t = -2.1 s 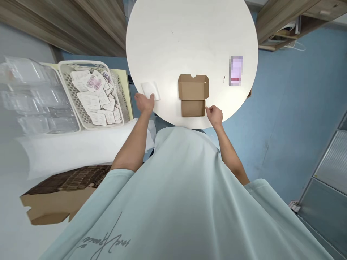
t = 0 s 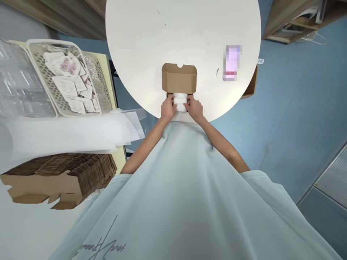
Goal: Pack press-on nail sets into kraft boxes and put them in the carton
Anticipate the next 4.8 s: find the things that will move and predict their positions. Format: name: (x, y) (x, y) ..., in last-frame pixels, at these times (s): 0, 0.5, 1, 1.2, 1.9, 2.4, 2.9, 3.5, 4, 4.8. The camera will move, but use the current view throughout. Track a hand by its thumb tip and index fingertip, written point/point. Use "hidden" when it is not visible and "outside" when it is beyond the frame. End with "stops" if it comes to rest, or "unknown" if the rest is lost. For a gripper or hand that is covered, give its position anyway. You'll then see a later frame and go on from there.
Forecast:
small kraft box: (179, 90) (179, 90) (178, 90) (178, 86) (180, 96) (179, 98) (180, 102) (179, 103) (179, 102) (179, 106)
left hand: (178, 104)/(176, 98) (180, 99)/(176, 97) (168, 77)/(162, 71) (169, 76)/(161, 66) (173, 98)/(166, 85) (168, 107)/(166, 97) (167, 115)/(169, 108) (166, 111)/(169, 108) (166, 111)/(169, 107) (165, 106)/(167, 108)

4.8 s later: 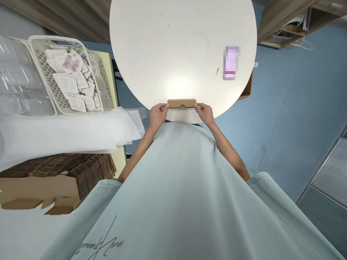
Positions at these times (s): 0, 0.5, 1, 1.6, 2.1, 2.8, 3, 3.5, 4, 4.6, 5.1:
small kraft box: (182, 103) (181, 101) (181, 100) (181, 104) (185, 111) (197, 131) (208, 143) (232, 139) (273, 133) (286, 108) (286, 84)
left hand: (167, 104)/(169, 106) (171, 103)/(169, 98) (170, 103)/(169, 98) (171, 109)/(168, 102) (178, 118)/(176, 114) (186, 140)/(184, 133) (196, 150)/(193, 142) (225, 148)/(217, 139) (270, 139)/(257, 132) (274, 109)/(268, 108) (287, 90)/(280, 91)
right hand: (193, 102)/(192, 105) (193, 101)/(193, 95) (193, 101)/(193, 96) (191, 107)/(193, 102) (194, 116)/(195, 116) (211, 144)/(211, 136) (221, 156)/(221, 147) (250, 152)/(244, 145) (290, 145)/(277, 139) (305, 117)/(293, 118) (287, 91)/(288, 91)

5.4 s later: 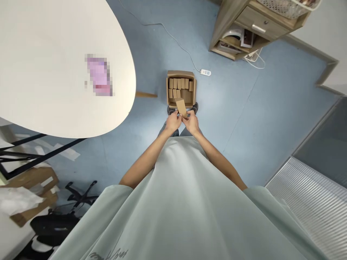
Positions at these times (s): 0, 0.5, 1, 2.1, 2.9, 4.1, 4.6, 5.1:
small kraft box: (182, 108) (185, 98) (182, 95) (180, 92) hidden hidden hidden hidden
left hand: (180, 114)/(181, 114) (182, 104)/(184, 104) (180, 99)/(182, 100) (179, 101)/(181, 103) (188, 105)/(192, 99) (15, 192)/(20, 181) outside outside
right hand: (181, 116)/(185, 113) (186, 106)/(186, 105) (184, 101)/(184, 100) (181, 100)/(181, 100) (199, 102)/(201, 101) (10, 187)/(37, 166) outside outside

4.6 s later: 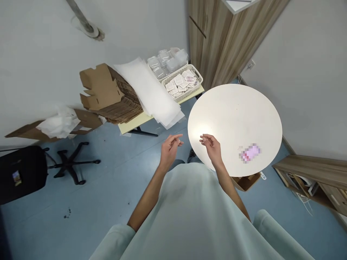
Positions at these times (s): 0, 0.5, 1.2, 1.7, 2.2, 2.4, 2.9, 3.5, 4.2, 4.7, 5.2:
press-on nail card: hidden hidden (177, 81) (180, 88) (202, 110) (202, 111) (199, 113) (193, 112) (185, 114) (188, 112) (195, 112)
left hand: (179, 139)/(184, 136) (172, 102)/(175, 99) (173, 89)/(173, 87) (177, 83)/(176, 86) (198, 106)/(195, 109) (201, 104)/(198, 108) (199, 102)/(207, 110) (193, 108)/(200, 108) (181, 104)/(191, 107) (188, 107)/(196, 111) (191, 108)/(194, 108)
right hand: (204, 138)/(203, 136) (191, 115)/(192, 117) (183, 110)/(186, 115) (190, 103)/(191, 107) (210, 107)/(207, 115) (210, 110)/(206, 119) (204, 116)/(199, 126) (188, 118)/(189, 121) (189, 116)/(188, 124) (183, 115)/(188, 120) (194, 116)/(194, 122)

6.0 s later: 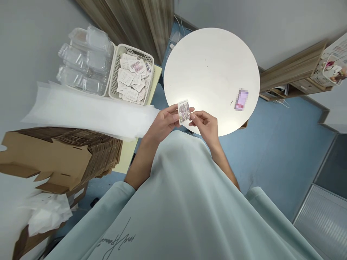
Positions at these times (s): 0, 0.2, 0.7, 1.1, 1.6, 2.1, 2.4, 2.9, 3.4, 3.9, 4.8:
press-on nail card: (184, 111) (183, 109) (187, 106) (186, 107) (188, 110) (191, 112) (191, 112) (185, 116) (181, 113) stops
left hand: (182, 114)/(187, 107) (186, 113)/(186, 104) (183, 110)/(180, 103) (175, 100)/(179, 106) (181, 110)/(183, 106) (187, 125)/(184, 101) (186, 119)/(183, 104) (182, 118)/(182, 112) (178, 118)/(177, 110) (173, 120)/(171, 113) (93, 85)/(88, 78)
right hand: (190, 113)/(190, 118) (184, 119)/(187, 118) (191, 112)/(192, 113) (194, 111)/(193, 112) (197, 114)/(196, 110) (199, 115)/(200, 109) (200, 116)/(200, 111) (190, 117)/(192, 115) (190, 119)/(192, 116) (190, 119)/(190, 116) (129, 91)/(139, 86)

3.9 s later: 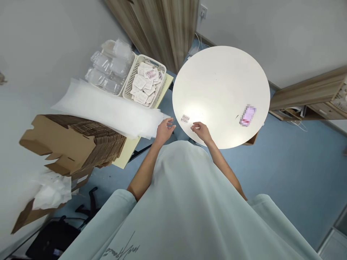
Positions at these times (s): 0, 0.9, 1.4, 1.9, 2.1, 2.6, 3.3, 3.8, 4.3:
clear hinged plastic case: (123, 50) (123, 50) (124, 50) (129, 53) (139, 71) (173, 109) (197, 126) (195, 127) (193, 128)
left hand: (174, 126)/(174, 119) (110, 86)/(108, 80) (131, 55)/(119, 42) (135, 58)/(124, 42) (143, 76)/(137, 59) (172, 119)/(174, 102) (199, 136)/(198, 119) (197, 138)/(197, 120) (189, 135)/(192, 118)
right hand: (191, 127)/(192, 125) (136, 95)/(146, 92) (126, 90)/(141, 89) (142, 95)/(155, 95) (141, 89)/(155, 89) (169, 113)/(179, 95) (196, 130)/(202, 114) (193, 132)/(199, 115) (191, 131)/(197, 115)

